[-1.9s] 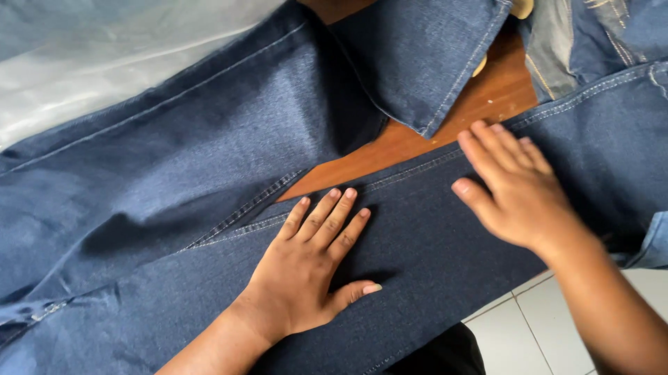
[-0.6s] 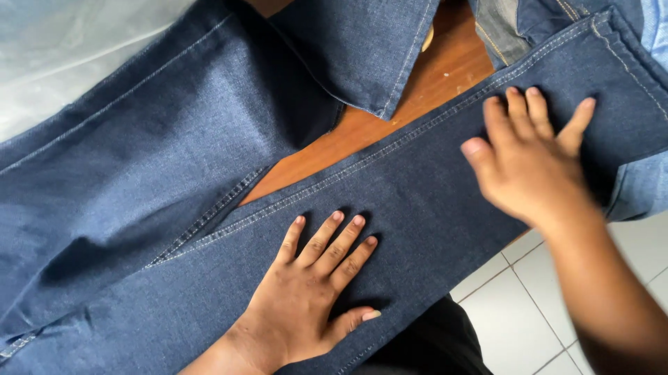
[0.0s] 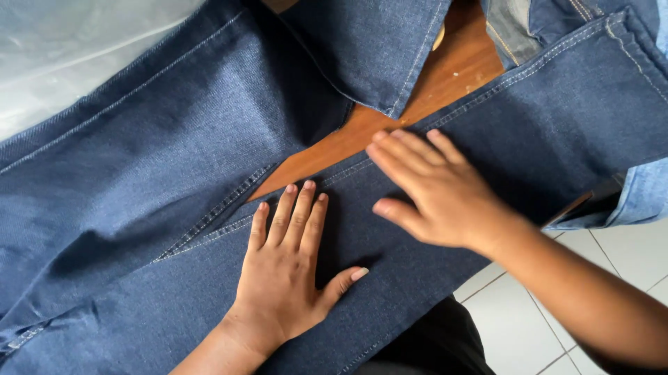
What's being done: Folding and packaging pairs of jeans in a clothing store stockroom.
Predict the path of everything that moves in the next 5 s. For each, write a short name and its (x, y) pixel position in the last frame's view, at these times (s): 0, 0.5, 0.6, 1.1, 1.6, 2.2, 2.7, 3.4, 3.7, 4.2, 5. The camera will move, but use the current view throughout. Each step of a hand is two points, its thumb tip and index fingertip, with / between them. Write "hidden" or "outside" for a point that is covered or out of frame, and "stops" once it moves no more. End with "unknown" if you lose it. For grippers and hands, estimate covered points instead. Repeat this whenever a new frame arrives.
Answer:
dark blue jeans: (204, 250) (204, 250) (204, 250) (204, 250) (204, 250) (204, 250) (204, 250) (204, 250) (189, 215) (183, 218) (197, 233)
left hand: (364, 270)/(317, 196) (363, 269)/(319, 195) (363, 269)/(319, 196) (359, 271)/(318, 199) (354, 276)/(318, 200) outside/(86, 344) outside outside outside outside outside
right hand: (379, 200)/(372, 145) (482, 127)/(483, 86) (449, 169)/(451, 117) (459, 195)/(462, 142) (390, 250)/(382, 195) (329, 296)/(314, 231) (285, 306)/(274, 248) outside outside outside outside

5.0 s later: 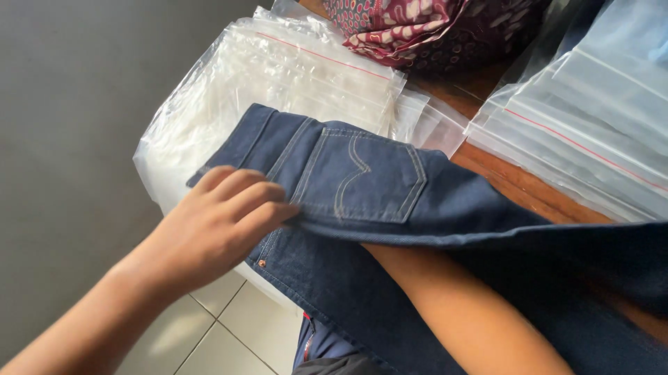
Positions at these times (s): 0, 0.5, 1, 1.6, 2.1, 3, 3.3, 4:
dark blue jeans: (511, 260) (513, 277) (513, 291) (489, 307) (459, 318) (432, 299) (418, 296) (362, 271)
left hand: (282, 225)/(292, 207) (265, 266)/(265, 259) (270, 273)/(266, 256) (297, 286)/(307, 274) (268, 306)/(277, 288) (468, 195)/(457, 181) (473, 204)/(477, 187) outside
right hand: (295, 200)/(296, 175) (306, 255)/(308, 237) (346, 311)/(349, 294) (528, 319)/(522, 303) outside outside outside outside

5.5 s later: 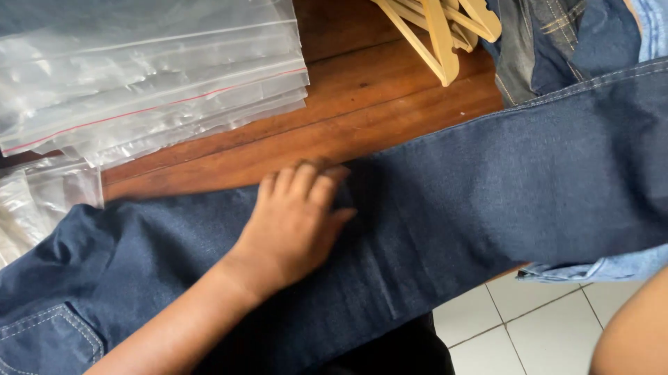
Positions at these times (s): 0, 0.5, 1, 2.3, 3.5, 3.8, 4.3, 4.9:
dark blue jeans: (256, 292) (258, 274) (258, 269) (252, 274) (217, 294) (218, 286) (169, 316) (145, 321)
left hand: (345, 212)/(341, 166) (405, 330)/(389, 277) (408, 332)/(401, 317) (397, 343)/(420, 291) (181, 363)/(132, 322) outside/(80, 364) outside outside

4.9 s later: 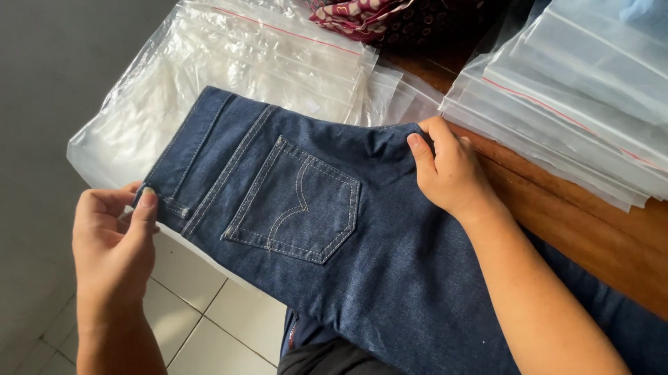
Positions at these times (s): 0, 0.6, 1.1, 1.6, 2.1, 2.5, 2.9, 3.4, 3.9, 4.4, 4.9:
dark blue jeans: (464, 292) (463, 288) (459, 284) (468, 302) (468, 302) (468, 302) (472, 298) (470, 299) (483, 301) (484, 306) (478, 312)
left hand: (148, 200)/(136, 202) (126, 138)/(156, 165) (174, 147)/(171, 149) (326, 180)/(321, 134) (339, 192)/(321, 137) (377, 143)/(343, 125) (440, 119)/(404, 126) (469, 175)/(451, 159) (473, 174)/(458, 165) (456, 155)/(432, 156) (428, 163)/(417, 172)
right hand: (416, 140)/(419, 138) (418, 140)/(411, 138) (411, 135)/(420, 113) (325, 206)/(330, 150) (425, 201)/(423, 155) (460, 236)/(483, 195) (400, 369)/(403, 373) (391, 364)/(392, 360) (397, 371)/outside outside outside/(424, 374)

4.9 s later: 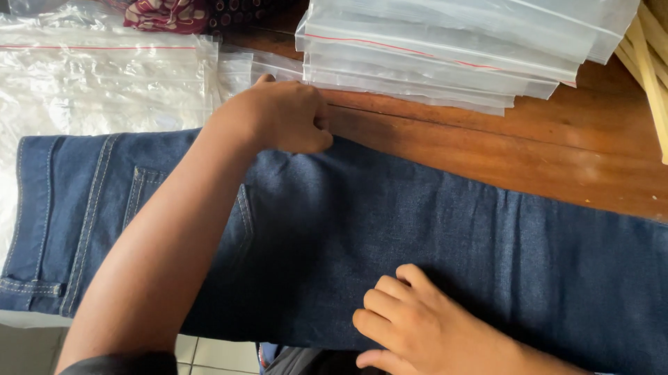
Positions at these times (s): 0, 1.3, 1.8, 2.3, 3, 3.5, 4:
left hand: (313, 135)/(310, 147) (313, 103)/(294, 111) (308, 141)/(298, 120) (281, 154)/(295, 142) (271, 202)/(300, 169) (282, 140)/(295, 120) (277, 145)/(284, 116)
right hand: (357, 359)/(367, 332) (491, 198)/(499, 183) (524, 188)/(526, 194) (575, 208)/(600, 213) (588, 216)/(602, 214) (559, 208)/(557, 195) (365, 179)/(363, 157)

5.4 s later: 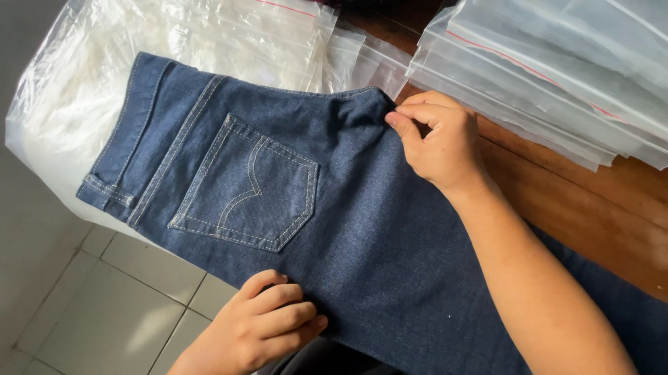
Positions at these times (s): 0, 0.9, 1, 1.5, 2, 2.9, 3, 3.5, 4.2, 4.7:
left hand: (320, 331)/(321, 323) (343, 361)/(343, 308) (361, 312)/(355, 278) (414, 147)/(420, 102) (446, 115)/(413, 115) (479, 248)/(516, 196) (480, 249)/(517, 198) (490, 250)/(521, 201) (638, 339)/outside (630, 346)/(666, 284)
right hand: (390, 117)/(394, 114) (424, 99)/(421, 114) (431, 114)/(440, 140) (432, 132)/(456, 150) (548, 206)/(567, 241) (497, 319)/(527, 259) (532, 325)/(557, 271) outside (578, 334)/(637, 294) outside

